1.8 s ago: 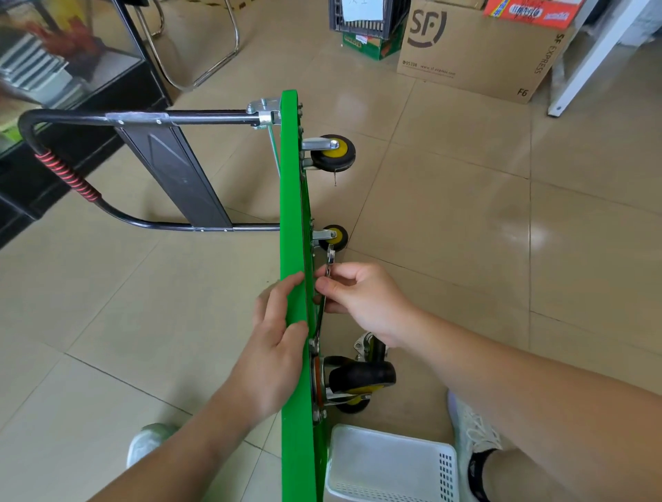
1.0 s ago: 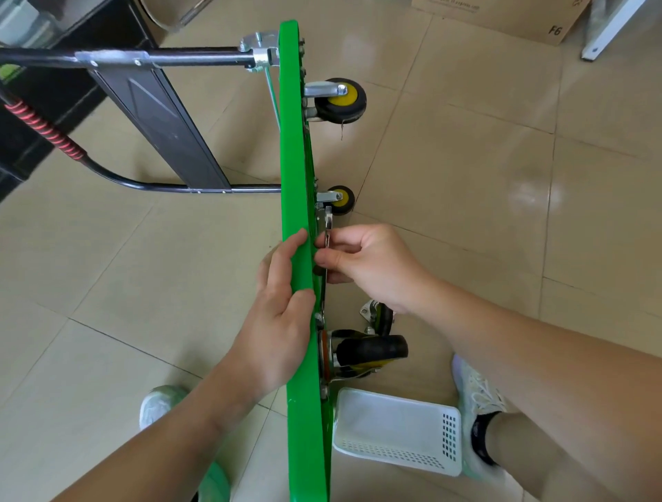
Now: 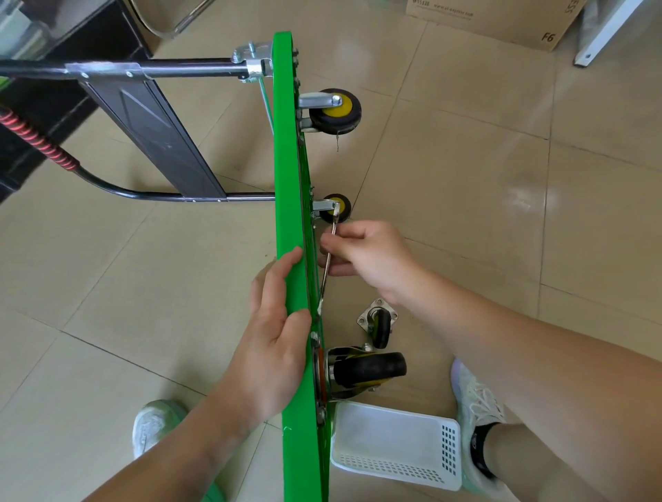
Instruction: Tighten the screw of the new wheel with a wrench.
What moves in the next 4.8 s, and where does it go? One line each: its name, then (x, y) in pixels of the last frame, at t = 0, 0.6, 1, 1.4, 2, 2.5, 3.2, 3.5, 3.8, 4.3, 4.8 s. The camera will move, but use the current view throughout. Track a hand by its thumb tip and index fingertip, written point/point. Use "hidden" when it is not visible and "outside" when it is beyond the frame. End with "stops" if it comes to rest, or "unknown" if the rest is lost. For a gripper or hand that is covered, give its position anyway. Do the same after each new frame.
silver open-end wrench: (328, 259) (325, 284) (320, 281) (320, 279) (324, 287) (328, 290) (318, 278) (319, 280) (321, 294) (336, 270) (337, 275)
right hand: (323, 242)/(320, 238) (316, 287)/(312, 272) (310, 282)/(301, 266) (314, 277)/(305, 264) (317, 273)/(312, 267) (321, 274)/(321, 275) (310, 284)/(303, 267) (312, 280)/(304, 267) (315, 279)/(312, 279) (330, 257)/(322, 248) (322, 263)/(317, 255)

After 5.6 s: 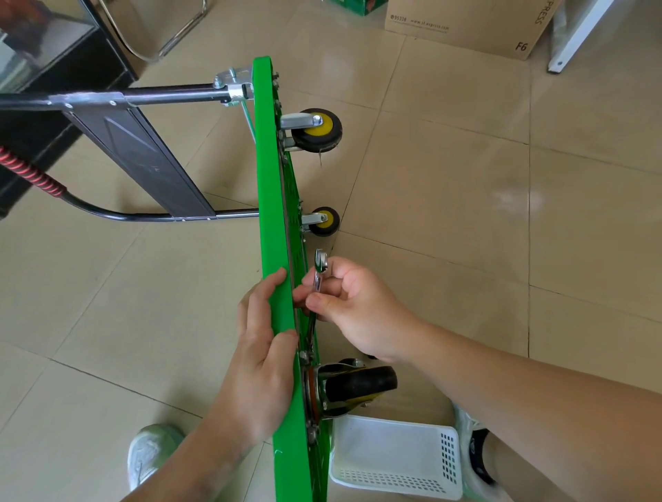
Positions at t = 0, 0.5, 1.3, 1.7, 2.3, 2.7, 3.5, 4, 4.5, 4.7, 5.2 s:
silver open-end wrench: (314, 302) (312, 306) (306, 301) (310, 307) (311, 302) (308, 320) (314, 301) (322, 289) (309, 316) (311, 305) (316, 299)
right hand: (308, 300)/(303, 288) (303, 306)/(296, 287) (299, 295)/(291, 285) (302, 294)/(299, 294) (306, 301)/(298, 284) (306, 326)/(296, 308) (309, 286)/(306, 287) (318, 284)/(312, 268) (305, 321)/(295, 300) (305, 311)/(298, 292) (308, 287)/(307, 285)

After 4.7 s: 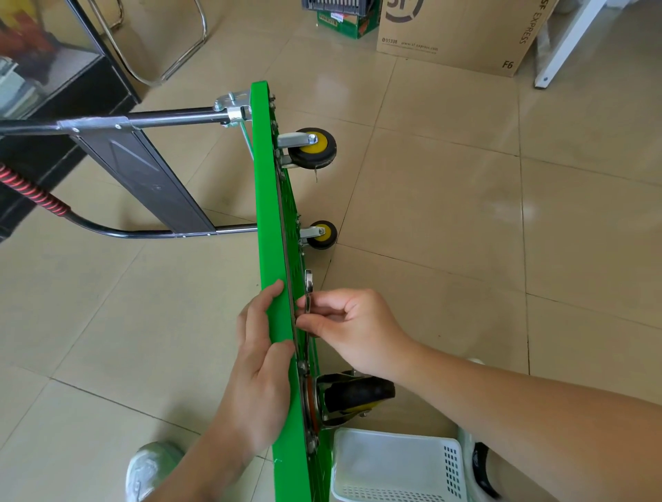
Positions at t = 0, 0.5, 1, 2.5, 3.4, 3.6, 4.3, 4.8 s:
silver open-end wrench: (308, 316) (313, 311) (308, 331) (318, 301) (307, 315) (308, 311) (304, 312) (304, 317)
right hand: (303, 321)/(295, 303) (306, 298)/(305, 297) (304, 337)/(296, 320) (307, 304)/(304, 292) (299, 322)/(291, 311) (299, 314)/(291, 303) (297, 311)/(290, 302) (296, 304)/(295, 306)

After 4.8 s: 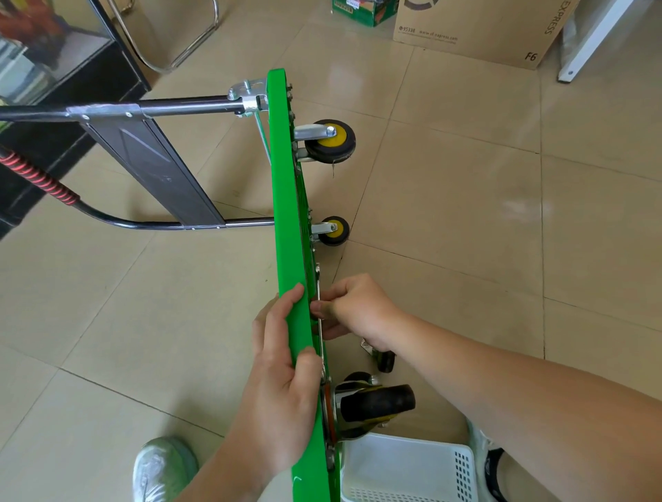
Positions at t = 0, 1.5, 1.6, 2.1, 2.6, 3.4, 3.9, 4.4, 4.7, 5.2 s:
silver open-end wrench: (320, 320) (321, 338) (324, 337) (323, 318) (319, 317) (324, 317) (368, 329) (397, 442) (398, 487) outside
left hand: (307, 352)/(306, 288) (313, 357)/(303, 287) (321, 362)/(303, 287) (320, 365)/(306, 287) (320, 368)/(306, 286) (321, 360)/(303, 288) (321, 365)/(298, 286) (319, 397)/(287, 318) (309, 404)/(279, 336) (311, 410)/(275, 344)
right hand: (311, 307)/(310, 308) (309, 338)/(307, 328) (313, 336)/(314, 325) (309, 303)/(315, 301) (307, 298)/(312, 299) (312, 280)/(314, 285) (358, 299)/(361, 304) (388, 408)/(390, 413) (392, 450)/(395, 458) (434, 468)/(461, 472)

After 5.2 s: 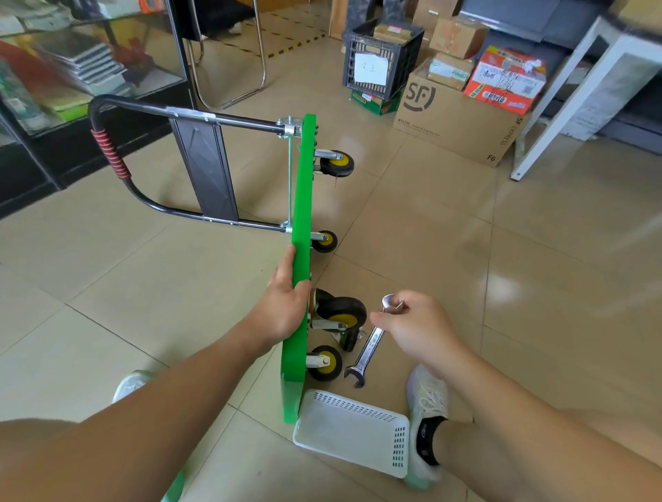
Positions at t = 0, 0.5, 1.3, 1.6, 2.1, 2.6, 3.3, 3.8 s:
silver open-end wrench: (373, 341) (378, 332) (352, 361) (325, 386) (318, 370) (316, 370) (307, 365) (320, 377)
right hand: (371, 316)/(386, 321) (398, 352)/(394, 342) (368, 368)/(339, 379) (340, 401)/(318, 416) (324, 379)/(308, 394) (320, 381)/(305, 395) (306, 382)/(300, 385) (320, 389)/(315, 394)

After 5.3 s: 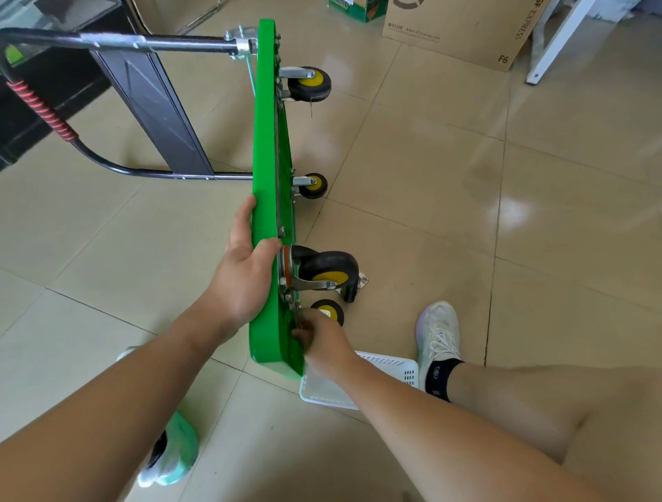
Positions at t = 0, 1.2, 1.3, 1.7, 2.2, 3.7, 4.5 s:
silver open-end wrench: (299, 323) (301, 346) (299, 340) (312, 334) (316, 348) (301, 336) (310, 336)
right hand: (296, 332)/(285, 327) (299, 353)/(299, 365) (296, 351)/(295, 359) (318, 349)/(314, 355) (316, 361)/(301, 364) (300, 345)/(280, 334) (312, 351)/(298, 340)

